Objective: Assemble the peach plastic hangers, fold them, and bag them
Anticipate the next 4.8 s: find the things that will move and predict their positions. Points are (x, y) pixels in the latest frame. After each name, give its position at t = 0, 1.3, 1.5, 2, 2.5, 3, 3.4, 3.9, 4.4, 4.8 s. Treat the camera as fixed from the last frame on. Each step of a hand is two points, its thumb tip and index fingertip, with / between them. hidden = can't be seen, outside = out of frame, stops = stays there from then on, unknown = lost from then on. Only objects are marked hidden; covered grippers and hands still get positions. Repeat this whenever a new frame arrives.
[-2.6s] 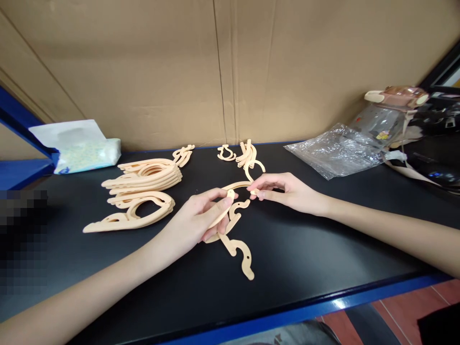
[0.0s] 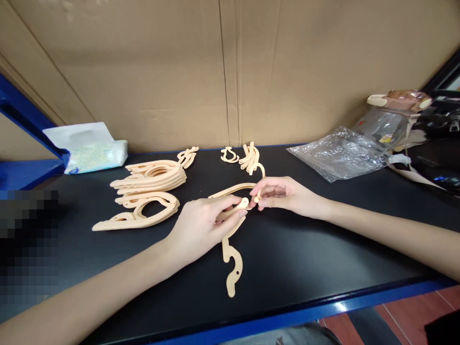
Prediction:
peach plastic hanger hook: (262, 174) (252, 180) (253, 180) (254, 183) (258, 180) (264, 182) (259, 179) (233, 164) (234, 163) (238, 169)
peach plastic hanger arm: (230, 211) (221, 208) (220, 207) (222, 206) (220, 207) (219, 213) (216, 215) (212, 200) (213, 199) (210, 210)
peach plastic hanger arm: (234, 188) (234, 188) (234, 188) (234, 188) (234, 188) (234, 188) (234, 188) (243, 187) (280, 188) (291, 191)
left hand: (244, 212)/(243, 213) (244, 214)/(250, 214) (245, 212)/(249, 213) (245, 215)/(252, 217) (246, 212)/(252, 209) (248, 214)/(252, 208) (247, 208)/(249, 203) (232, 195)/(229, 191) (234, 195)/(230, 191) (237, 200)/(236, 193)
right hand: (258, 205)/(252, 197) (257, 209)/(256, 209) (257, 211)/(257, 210) (257, 215)/(258, 213) (255, 211)/(258, 210) (257, 213)/(259, 218) (258, 201)/(261, 195) (261, 186)/(261, 188) (275, 163)/(272, 168) (271, 167)/(263, 172)

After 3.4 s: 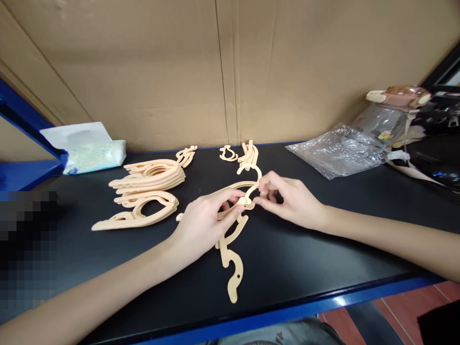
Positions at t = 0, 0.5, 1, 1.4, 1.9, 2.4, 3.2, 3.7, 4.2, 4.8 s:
peach plastic hanger hook: (257, 177) (231, 162) (232, 162) (236, 167) (232, 167) (236, 173) (253, 189) (253, 187) (248, 182) (251, 154)
peach plastic hanger arm: (214, 213) (211, 198) (212, 198) (208, 208) (214, 209) (216, 215) (221, 229) (221, 231) (221, 225) (233, 193)
peach plastic hanger arm: (234, 186) (242, 185) (279, 186) (289, 188) (271, 207) (266, 203) (274, 202) (275, 205) (273, 206) (266, 178)
left hand: (246, 206)/(247, 201) (230, 193)/(227, 189) (232, 193)/(228, 189) (236, 198)/(234, 192) (233, 188)/(232, 200) (239, 195)/(243, 203) (252, 210)/(252, 225) (254, 213)/(245, 224) (251, 208)/(241, 218) (235, 201)/(240, 186)
right hand: (256, 198)/(260, 193) (260, 184)/(260, 186) (274, 160)/(271, 166) (269, 165)/(261, 170) (265, 205)/(253, 190) (257, 210)/(257, 204) (258, 220)/(263, 214) (258, 219)/(268, 217) (256, 222)/(267, 215) (261, 179)/(266, 178)

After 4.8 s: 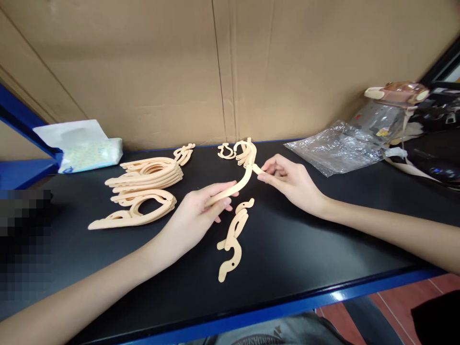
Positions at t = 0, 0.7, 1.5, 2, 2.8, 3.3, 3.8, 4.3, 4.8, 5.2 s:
peach plastic hanger hook: (249, 151) (259, 157) (283, 151) (285, 150) (288, 151) (294, 149) (290, 154) (295, 167) stops
peach plastic hanger arm: (231, 191) (239, 184) (250, 189) (251, 187) (251, 186) (253, 181) (252, 183) (253, 185) (252, 189) (253, 189)
peach plastic hanger arm: (264, 175) (277, 177) (309, 182) (310, 182) (311, 182) (312, 182) (313, 182) stops
notched peach hanger end piece: (232, 241) (232, 241) (232, 241) (232, 241) (225, 242) (228, 216) (231, 228) (236, 224) (236, 228) (218, 196)
left hand: (233, 199)/(238, 183) (228, 190)/(237, 185) (230, 197)/(230, 183) (233, 203)/(220, 212) (233, 216)/(234, 207) (223, 201)/(227, 197) (234, 229)/(239, 228) (246, 224)/(234, 225) (244, 229)/(231, 231) (222, 197)/(215, 207)
right hand: (259, 176)/(264, 176) (258, 182)/(260, 175) (254, 195)/(246, 188) (255, 192)/(247, 187) (255, 191)/(248, 186) (257, 188)/(251, 182) (257, 191)/(251, 185) (256, 195)/(251, 187) (256, 200)/(251, 193) (256, 200)/(252, 191)

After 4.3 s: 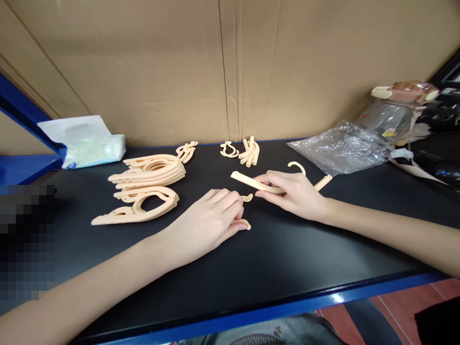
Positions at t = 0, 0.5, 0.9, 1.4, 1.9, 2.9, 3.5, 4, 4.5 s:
peach plastic hanger hook: (299, 166) (299, 167) (300, 163) (290, 166) (291, 166) (287, 167) (285, 169) stops
peach plastic hanger arm: (256, 184) (255, 188) (256, 188) (252, 210) (252, 210) (253, 213) (254, 212) (255, 213) (252, 209)
notched peach hanger end piece: (239, 222) (238, 226) (221, 194) (221, 208) (225, 210) (227, 215) hidden hidden (211, 184)
left hand: (248, 223)/(236, 223) (246, 228)/(233, 230) (224, 195)/(217, 205) (236, 216)/(216, 216) (235, 217)/(215, 220) (234, 217)/(219, 222) (236, 216)/(235, 203) (236, 219)/(242, 201) (227, 211)/(233, 211)
right hand: (259, 193)/(254, 186) (259, 199)/(254, 192) (259, 199)/(255, 190) (260, 218)/(250, 209) (260, 217)/(251, 209) (261, 219)/(250, 210) (262, 219)/(251, 212) (262, 220)/(250, 213) (258, 221)/(265, 215)

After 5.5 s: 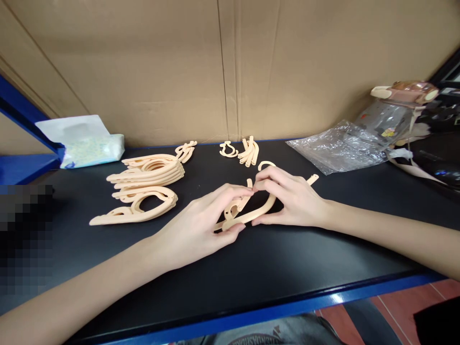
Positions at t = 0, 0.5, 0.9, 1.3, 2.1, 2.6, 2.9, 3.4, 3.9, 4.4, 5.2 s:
peach plastic hanger hook: (267, 164) hidden hidden hidden (259, 169) (243, 181) (243, 181) (241, 185) (254, 180) (252, 180) (251, 184)
peach plastic hanger arm: (250, 216) (250, 216) (252, 216) (255, 214) (241, 206) (237, 210) (236, 210) (229, 197) (239, 185) (235, 182) (232, 183)
peach plastic hanger arm: (305, 184) (310, 189) (311, 189) (310, 189) (279, 173) (258, 178) (258, 178) (256, 182) (260, 200) (260, 200) (252, 207)
notched peach hanger end piece: (236, 201) (241, 207) (253, 207) (248, 206) (238, 204) (234, 196) (231, 191) (227, 183) (248, 173) (243, 172) (240, 174)
notched peach hanger end piece: (233, 214) (233, 214) (233, 214) (233, 214) (233, 214) (233, 214) (233, 214) (233, 214) (225, 209) (220, 223) (261, 208)
left hand: (238, 223)/(253, 197) (235, 223)/(246, 216) (235, 224)/(249, 222) (232, 223)/(254, 224) (216, 211)/(237, 211) (217, 207)/(232, 210) (215, 203)/(224, 209) (207, 205)/(216, 210) (218, 213)/(230, 208) (209, 209)/(208, 225) (253, 224)/(256, 225)
right hand: (253, 222)/(253, 194) (252, 224)/(250, 191) (251, 226)/(249, 191) (251, 223)/(249, 193) (256, 205)/(250, 196) (253, 208)/(254, 192) (252, 208)/(254, 196) (254, 214)/(252, 210) (257, 209)/(250, 208) (257, 210)/(250, 207) (267, 200)/(258, 208)

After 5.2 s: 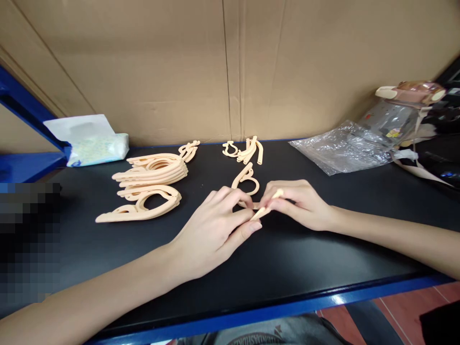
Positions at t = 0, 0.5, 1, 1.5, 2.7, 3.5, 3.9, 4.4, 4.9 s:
peach plastic hanger hook: (255, 183) (238, 188) (230, 186) (223, 186) stops
peach plastic hanger arm: (236, 182) (223, 182) (214, 184) (207, 184) stops
peach plastic hanger arm: (256, 206) (254, 206) (248, 207) (237, 215) (232, 208) (232, 205) (232, 206) stops
notched peach hanger end piece: (244, 173) (232, 177) (225, 178) (221, 179) (222, 179) (220, 176) stops
notched peach hanger end piece: (266, 207) (287, 180) (275, 181) (270, 185) (264, 208) (263, 204) (263, 204) (263, 208) (263, 211)
left hand: (257, 223)/(259, 224) (248, 216)/(232, 211) (251, 223)/(252, 210) (238, 216)/(243, 219) (246, 211)/(244, 210) (245, 209)/(245, 206) (245, 209)/(245, 205) (246, 209)/(245, 206) (248, 213)/(245, 210)
right hand: (272, 200)/(263, 207) (282, 153)/(289, 173) (271, 166)/(261, 180) (266, 174)/(258, 189) (261, 209)/(269, 216) (261, 203)/(273, 218) (261, 202)/(273, 217) (261, 208)/(272, 219) (262, 215)/(269, 218)

